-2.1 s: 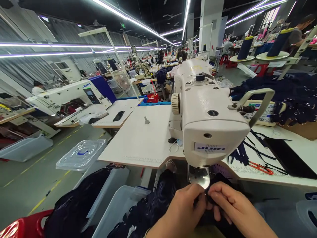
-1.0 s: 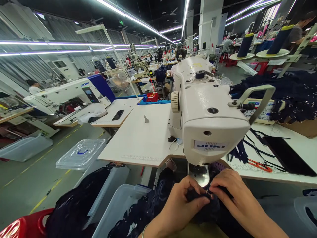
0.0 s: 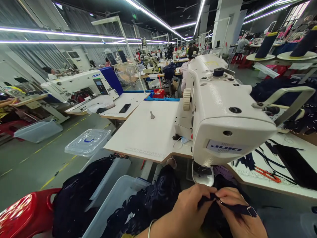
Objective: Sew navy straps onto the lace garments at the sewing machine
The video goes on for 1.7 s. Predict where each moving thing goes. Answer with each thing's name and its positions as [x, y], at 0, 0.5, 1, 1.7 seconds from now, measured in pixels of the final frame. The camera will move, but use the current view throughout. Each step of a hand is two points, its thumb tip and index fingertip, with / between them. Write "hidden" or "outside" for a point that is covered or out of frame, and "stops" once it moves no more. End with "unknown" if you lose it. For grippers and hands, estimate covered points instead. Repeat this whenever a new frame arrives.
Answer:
navy lace garment: [214, 220] [214, 219] [205, 203] [215, 202]
navy strap with metal slider: [239, 209] [232, 197] [212, 174] [210, 174]
left hand: [208, 200]/[210, 202] [212, 200]/[209, 201] [198, 185]/[194, 179] [201, 193]/[210, 184]
right hand: [220, 202]/[222, 205] [218, 197]/[217, 196] [208, 180]/[207, 179] [213, 166]/[210, 163]

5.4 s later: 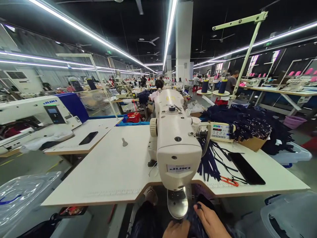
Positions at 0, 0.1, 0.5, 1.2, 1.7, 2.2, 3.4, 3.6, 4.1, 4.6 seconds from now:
navy lace garment: [195, 223] [196, 227] outside [192, 235] [185, 237] [192, 229] [191, 227] [192, 227] [193, 218] [191, 225]
right hand: [194, 207]/[192, 213] [195, 205]/[193, 216] [198, 201]/[200, 216] outside [184, 194]/[186, 197] [187, 185]/[187, 191] [187, 186]/[184, 185] [187, 186]/[184, 183] [188, 185]/[185, 188] [188, 189]/[188, 188]

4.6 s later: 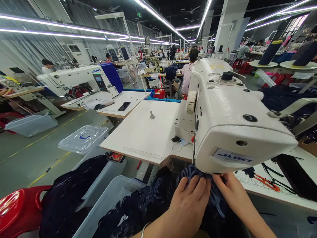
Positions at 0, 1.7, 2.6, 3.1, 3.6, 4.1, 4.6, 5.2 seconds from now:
navy lace garment: [214, 204] [195, 188] [224, 217] [221, 225] [217, 234] [212, 211] [206, 205] [206, 209]
navy strap with metal slider: hidden hidden hidden hidden [250, 163] [233, 171] [227, 177] [217, 179]
smartphone with lit screen: [116, 157] [109, 159] hidden hidden hidden hidden hidden hidden
left hand: [206, 199]/[210, 183] [115, 154]/[117, 154] unknown
right hand: [213, 172]/[213, 171] [210, 173]/[213, 178] [232, 189]/[230, 196] [232, 158]/[235, 161] [247, 167]/[247, 169] [228, 173]/[224, 173] [220, 179]/[216, 180] [218, 171]/[217, 169]

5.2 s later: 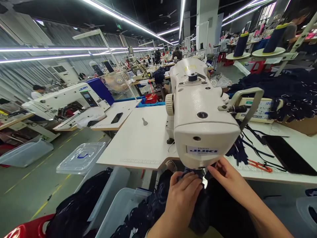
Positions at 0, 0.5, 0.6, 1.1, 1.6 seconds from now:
left hand: [200, 185]/[204, 182] [202, 189]/[204, 183] [203, 190]/[205, 183] [205, 193]/[205, 183] [205, 193]/[204, 182]

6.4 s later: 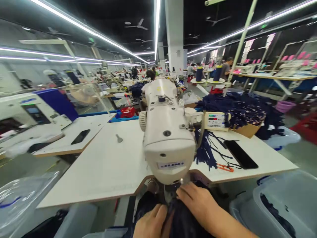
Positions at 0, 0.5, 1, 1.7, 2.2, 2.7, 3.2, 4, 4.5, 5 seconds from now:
navy lace garment: [178, 218] [185, 218] [186, 217] [190, 207] [192, 199] [186, 211] [157, 218] [153, 215] [174, 222] [175, 223]
right hand: [181, 195]/[176, 195] [185, 193]/[182, 187] unknown

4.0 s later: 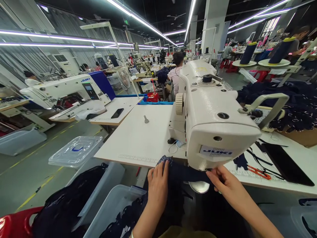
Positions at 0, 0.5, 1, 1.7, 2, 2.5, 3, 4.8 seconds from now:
navy lace garment: [176, 188] [196, 201] [197, 203] [198, 202] [199, 203] [200, 202] [201, 202] [229, 207]
left hand: [161, 177]/[169, 162] [195, 191]/[198, 184] [194, 191]/[201, 180] stops
right hand: [207, 172]/[210, 176] [211, 178]/[210, 174] [209, 174]/[204, 175] [207, 172]/[208, 181] [207, 171]/[207, 180] [208, 172]/[207, 181] [208, 172]/[209, 183] [254, 205]/[241, 201]

